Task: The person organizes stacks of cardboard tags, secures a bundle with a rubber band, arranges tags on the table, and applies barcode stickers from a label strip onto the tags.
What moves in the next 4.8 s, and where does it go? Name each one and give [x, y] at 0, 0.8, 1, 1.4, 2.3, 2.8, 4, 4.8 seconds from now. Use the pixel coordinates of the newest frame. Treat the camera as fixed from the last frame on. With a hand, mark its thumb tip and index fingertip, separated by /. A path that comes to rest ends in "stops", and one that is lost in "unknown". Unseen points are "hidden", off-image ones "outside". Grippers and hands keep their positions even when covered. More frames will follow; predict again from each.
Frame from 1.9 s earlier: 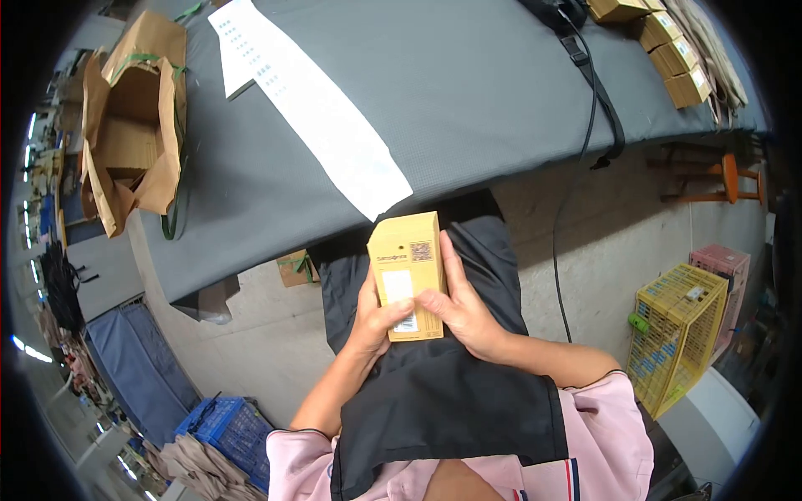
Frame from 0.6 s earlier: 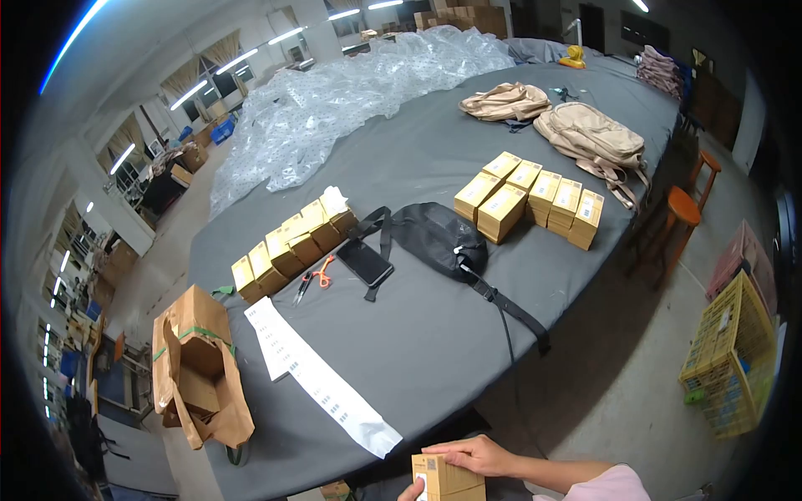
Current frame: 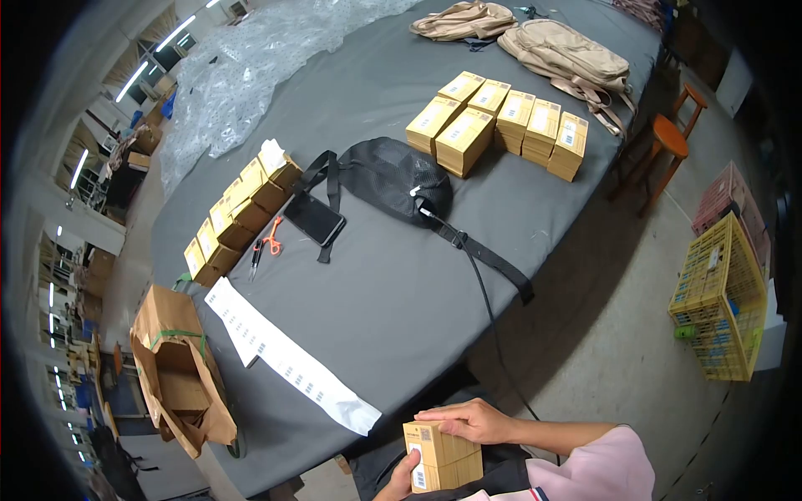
bundle of cardboard tags with barcode sticker: [442, 456] [477, 285] [498, 251] [506, 174] [491, 154] stops
left hand: [408, 442]/[433, 433] [488, 267]/[455, 247] [505, 230]/[486, 229] [478, 149]/[462, 167] [475, 161]/[475, 166] [383, 336]/[375, 315] [268, 406]/[247, 395] [250, 365]/[230, 354]
right hand: [438, 426]/[421, 414] [515, 286]/[507, 264] [515, 258]/[514, 237] [522, 171]/[516, 163] [499, 155]/[509, 161] [474, 251]/[474, 230] [319, 392]/[304, 373] [296, 381]/[287, 361]

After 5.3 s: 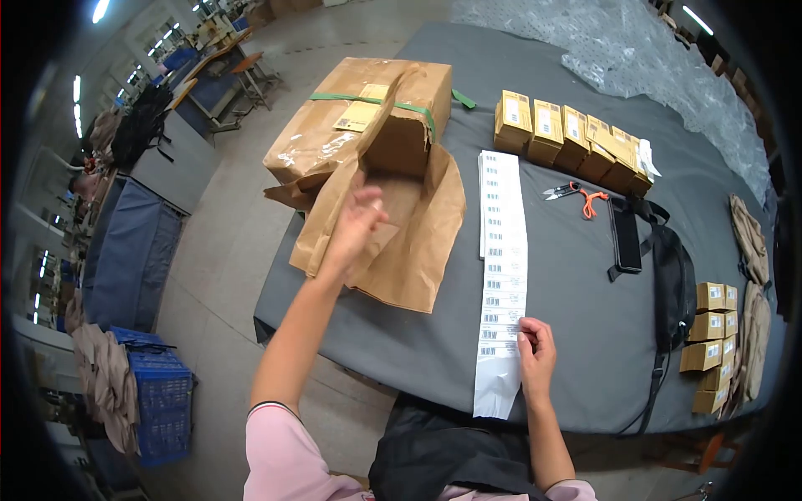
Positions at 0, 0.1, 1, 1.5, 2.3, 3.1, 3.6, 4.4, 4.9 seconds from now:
rubber-banded bundle of cardboard tags: hidden hidden hidden [400, 136] [410, 134] [408, 138] [399, 139] [405, 215] [565, 358]
left hand: [382, 204]/[376, 184] [370, 185]/[353, 164] [380, 143]/[363, 135] [399, 134]/[397, 141] [410, 114]/[396, 122] [413, 112]/[393, 130] [419, 126]/[372, 150] [376, 221]/[401, 204] [563, 388]/[539, 324]
right hand: [522, 336]/[522, 324] [524, 337]/[523, 325] [523, 341]/[520, 330] [523, 341]/[521, 331] [521, 342]/[520, 331] [522, 343]/[520, 332] [522, 343]/[521, 332] [524, 345]/[523, 333] [575, 384]/[571, 346]

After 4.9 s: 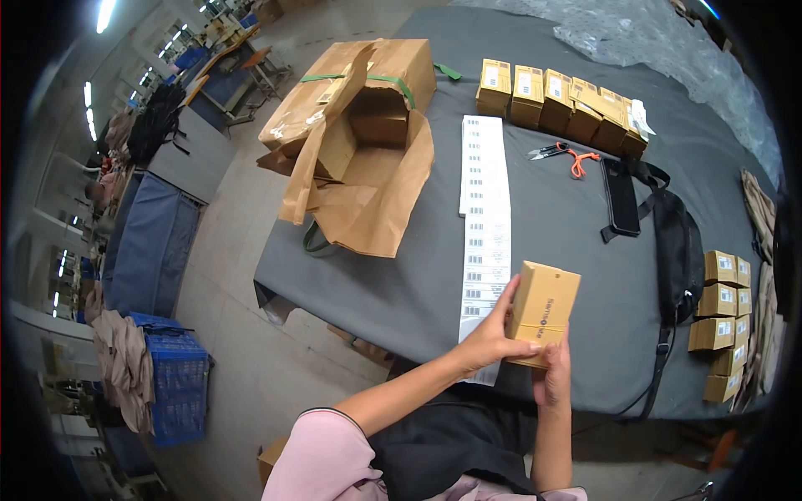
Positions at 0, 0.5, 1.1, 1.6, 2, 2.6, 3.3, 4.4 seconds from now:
rubber-banded bundle of cardboard tags: [543, 313] [570, 314] [572, 307] [582, 313] [581, 313] [582, 306] [582, 304] [585, 299]
left hand: [537, 344]/[516, 278] [561, 340]/[545, 278] [574, 277]/[574, 250] [581, 276]/[577, 249] [575, 282]/[579, 262] [575, 288]/[579, 254] stops
right hand: [551, 340]/[554, 304] [570, 345]/[572, 306] [562, 346]/[595, 287] [600, 330]/[622, 311] [599, 328]/[619, 310] [616, 220]/[637, 203] [601, 210]/[634, 185] [598, 209]/[637, 180]

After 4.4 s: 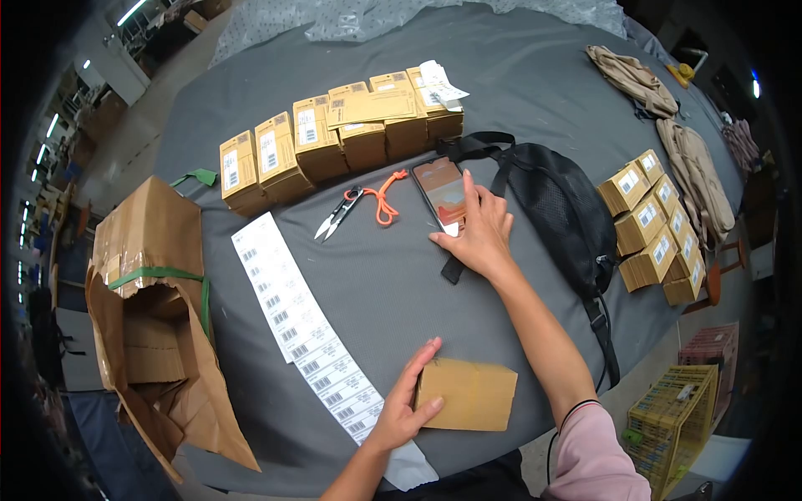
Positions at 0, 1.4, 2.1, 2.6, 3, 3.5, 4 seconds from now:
rubber-banded bundle of cardboard tags: [466, 395] [469, 402] [469, 403] [469, 405] [449, 404] [450, 437] [392, 465]
left hand: [442, 399]/[434, 347] [446, 400]/[432, 347] [445, 401]/[428, 344] [444, 401]/[429, 346] [426, 383]/[426, 345] [438, 462]/[404, 394] [333, 475]/[383, 413]
right hand: [435, 241]/[469, 173] [436, 240]/[469, 173] [438, 235]/[472, 167] [441, 249]/[477, 177] [468, 431]/[463, 375] [462, 465]/[462, 396] [442, 499]/[438, 427]

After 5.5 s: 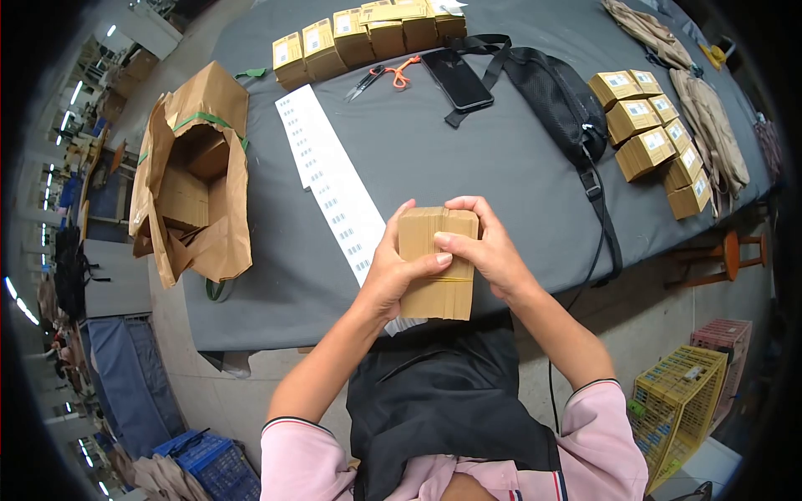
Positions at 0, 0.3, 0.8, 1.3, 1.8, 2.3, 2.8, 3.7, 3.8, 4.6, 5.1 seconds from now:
rubber-banded bundle of cardboard tags: [439, 263] [472, 253] [471, 260] [467, 192] [447, 143] [417, 118] [412, 112] [399, 105] stops
loose stack of cardboard tags: hidden [425, 249] [423, 234] [410, 159] [343, 166] [338, 176] [335, 178] [331, 192] [331, 193] [399, 227] [422, 235]
left hand: [450, 255]/[413, 206] [453, 240]/[409, 197] [443, 213]/[428, 196] [427, 132]/[418, 133] [318, 141]/[339, 135] [323, 156]/[346, 153] [317, 158]/[342, 154] [313, 171]/[342, 165] [311, 174]/[343, 166] [394, 224]/[376, 180] [416, 218]/[420, 197]
right hand: [437, 237]/[448, 208] [455, 224]/[465, 197] [445, 244]/[461, 199] [450, 158]/[468, 143] [437, 109]/[444, 105] [426, 87]/[412, 74] [395, 80]/[417, 73] [406, 76]/[420, 91] [407, 72]/[418, 89] [433, 234]/[426, 226] [440, 258]/[421, 247]

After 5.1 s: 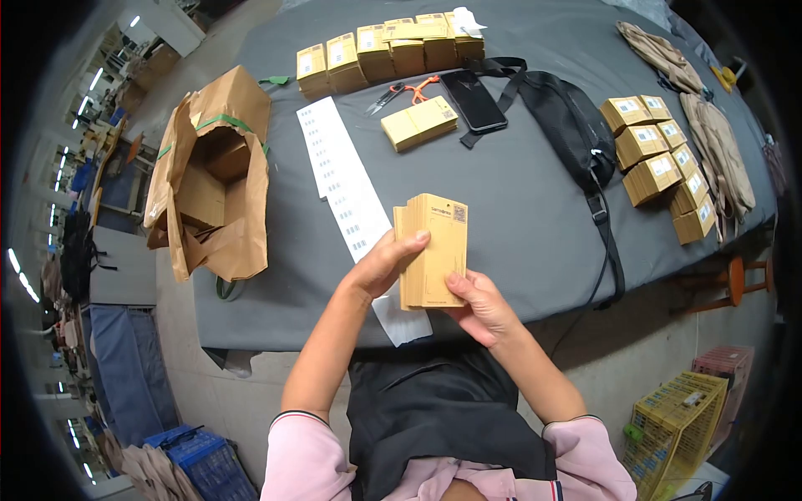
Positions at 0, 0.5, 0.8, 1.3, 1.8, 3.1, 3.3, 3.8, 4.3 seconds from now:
white barcode label strip: [358, 212] [358, 212] [358, 212] [358, 212] [358, 212] [358, 212] [358, 212] [341, 217] [333, 218]
loose stack of cardboard tags: [432, 250] [467, 240] [470, 226] [467, 228] [431, 176] [420, 171] [419, 172] [425, 186] [430, 204]
left hand: [428, 233]/[432, 214] [458, 270]/[439, 229] [452, 260]/[452, 201] [451, 257]/[428, 184] [410, 196]/[382, 155] [404, 197]/[393, 146] [406, 197]/[393, 147] [389, 222]/[382, 166] [403, 263]/[395, 200]
right hand: [448, 273]/[431, 262] [463, 261]/[461, 245] [509, 227]/[526, 191] [484, 240]/[492, 195] [441, 156]/[451, 149] [448, 185]/[422, 142] [447, 183]/[416, 139] [453, 205]/[424, 167] [437, 259]/[427, 196]

